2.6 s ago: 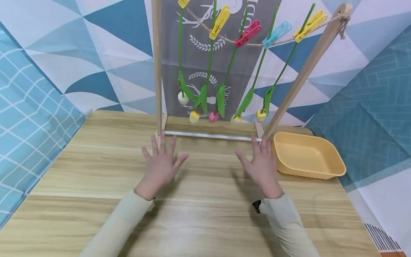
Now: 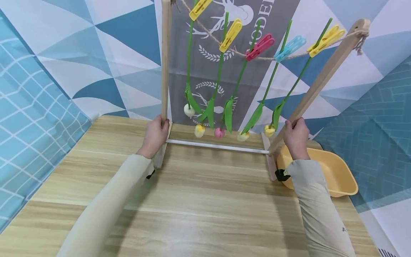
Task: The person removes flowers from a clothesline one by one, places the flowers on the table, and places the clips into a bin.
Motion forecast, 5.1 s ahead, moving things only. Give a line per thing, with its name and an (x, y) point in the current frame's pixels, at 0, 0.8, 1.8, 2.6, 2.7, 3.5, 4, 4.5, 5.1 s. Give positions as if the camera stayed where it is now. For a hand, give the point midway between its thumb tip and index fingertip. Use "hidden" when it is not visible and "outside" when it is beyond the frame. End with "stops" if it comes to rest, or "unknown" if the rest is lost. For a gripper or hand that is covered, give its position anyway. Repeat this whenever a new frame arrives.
left hand: (163, 121) (161, 124) (161, 127) (158, 122) (156, 122) (158, 136) (158, 138) (161, 138) (164, 131)
right hand: (288, 122) (291, 121) (291, 125) (293, 129) (293, 132) (271, 154) (257, 156) (244, 153) (230, 142)

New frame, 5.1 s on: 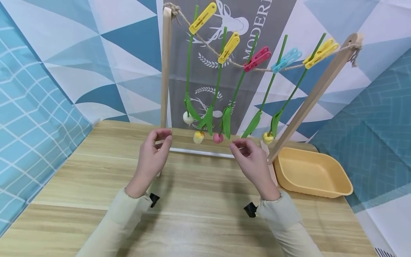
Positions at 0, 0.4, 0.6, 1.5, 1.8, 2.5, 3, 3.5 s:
left hand: (165, 134) (170, 124) (172, 122) (179, 94) (181, 91) (185, 76) (187, 65) (186, 56)
right hand: (228, 144) (220, 135) (216, 129) (203, 102) (202, 95) (196, 74) (198, 40) (209, 4)

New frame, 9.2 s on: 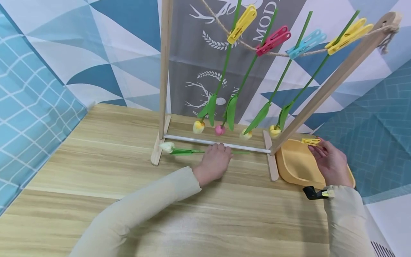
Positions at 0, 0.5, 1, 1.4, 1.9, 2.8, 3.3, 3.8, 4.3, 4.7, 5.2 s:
white tulip: (200, 151) (202, 152) (203, 151) (202, 152) (204, 152) (204, 152) (204, 153) (205, 152) (209, 158) stops
yellow clothespin: hidden (300, 147) (292, 151) (290, 154) (289, 155) (288, 156) stops
left hand: (226, 156) (225, 156) (225, 156) (225, 159) (224, 159) (223, 160) (222, 161) (222, 160) (221, 159) (218, 154) (212, 152)

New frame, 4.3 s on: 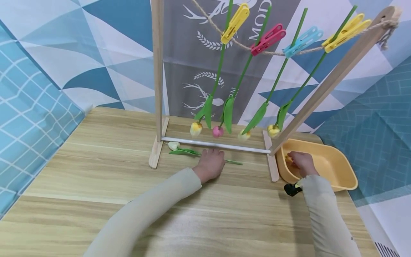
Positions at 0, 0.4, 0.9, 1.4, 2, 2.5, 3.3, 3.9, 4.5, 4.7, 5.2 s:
left hand: (220, 161) (216, 156) (210, 154) (204, 152) (197, 152) (185, 142) (183, 120) (189, 108) (195, 99) (198, 96) (201, 89)
right hand: (288, 155) (290, 149) (287, 144) (279, 142) (265, 144) (256, 144) (247, 134) (245, 122) (242, 102) (238, 95) (233, 74)

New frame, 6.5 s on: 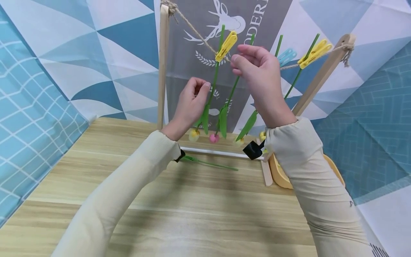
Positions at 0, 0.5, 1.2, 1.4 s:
left hand: (206, 84) (210, 81) (214, 69) (215, 69)
right hand: (232, 49) (234, 37) (230, 30) (231, 29)

